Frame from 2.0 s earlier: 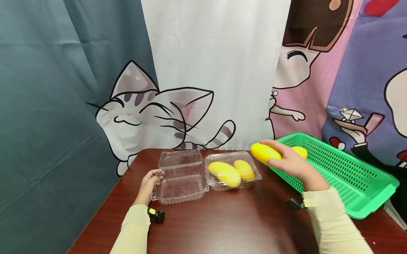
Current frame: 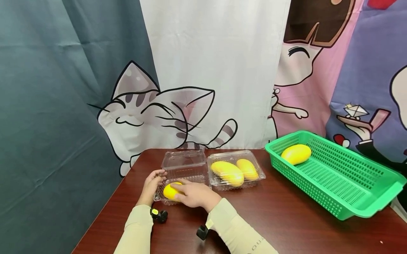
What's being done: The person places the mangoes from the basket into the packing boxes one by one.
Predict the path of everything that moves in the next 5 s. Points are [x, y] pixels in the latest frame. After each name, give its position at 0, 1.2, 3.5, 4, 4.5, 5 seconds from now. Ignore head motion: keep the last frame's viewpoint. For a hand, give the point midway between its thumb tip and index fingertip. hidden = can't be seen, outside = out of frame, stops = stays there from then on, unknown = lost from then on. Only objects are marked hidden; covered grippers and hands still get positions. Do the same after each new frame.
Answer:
long yellow mango: [296, 154] [296, 154] hidden [302, 153] [302, 154] [297, 143]
right hand: [171, 191] [242, 152] unknown

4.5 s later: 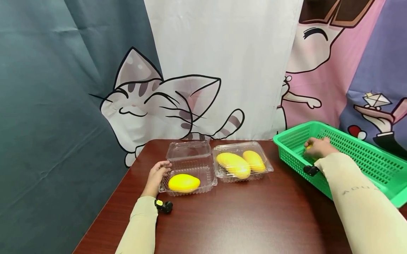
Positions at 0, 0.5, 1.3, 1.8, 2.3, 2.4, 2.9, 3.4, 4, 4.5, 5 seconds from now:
long yellow mango: [313, 147] [308, 136] [226, 142] [206, 160] [201, 164] [199, 166] [194, 167] [192, 169] [192, 170] [192, 171] [189, 172]
right hand: [308, 152] [301, 135] [223, 152] [206, 171] [201, 176] [199, 178] [193, 178] [190, 178] [190, 179] [190, 177] [190, 174]

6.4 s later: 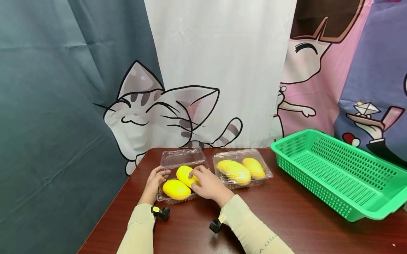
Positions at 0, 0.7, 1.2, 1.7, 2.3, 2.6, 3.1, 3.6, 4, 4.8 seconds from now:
left hand: [161, 172] [160, 172] [159, 174] [158, 175] [159, 176] [160, 176] [158, 174] [153, 169] [156, 174] [157, 180]
right hand: [190, 182] [189, 180] [191, 174] [196, 162] [200, 153] [201, 154] [202, 159] [200, 171] [205, 185] [206, 185]

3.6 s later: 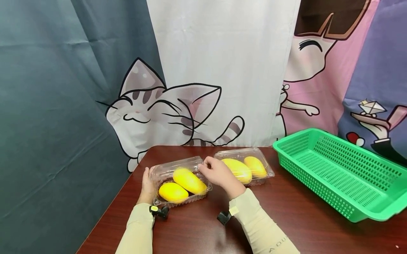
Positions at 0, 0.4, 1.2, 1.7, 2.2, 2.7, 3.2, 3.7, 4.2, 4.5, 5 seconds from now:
long yellow mango: [189, 181] [189, 181] [189, 181] [187, 178] [186, 175] [186, 173] [187, 173] [187, 173] [186, 173] [186, 177] [188, 179]
left hand: [154, 167] [158, 172] [158, 178] [155, 176] [154, 175] [155, 173] [158, 170] [157, 170] [154, 169] stops
right hand: [201, 169] [205, 183] [207, 184] [203, 179] [201, 172] [202, 168] [202, 168] [201, 167] [202, 169] [203, 175] [208, 179]

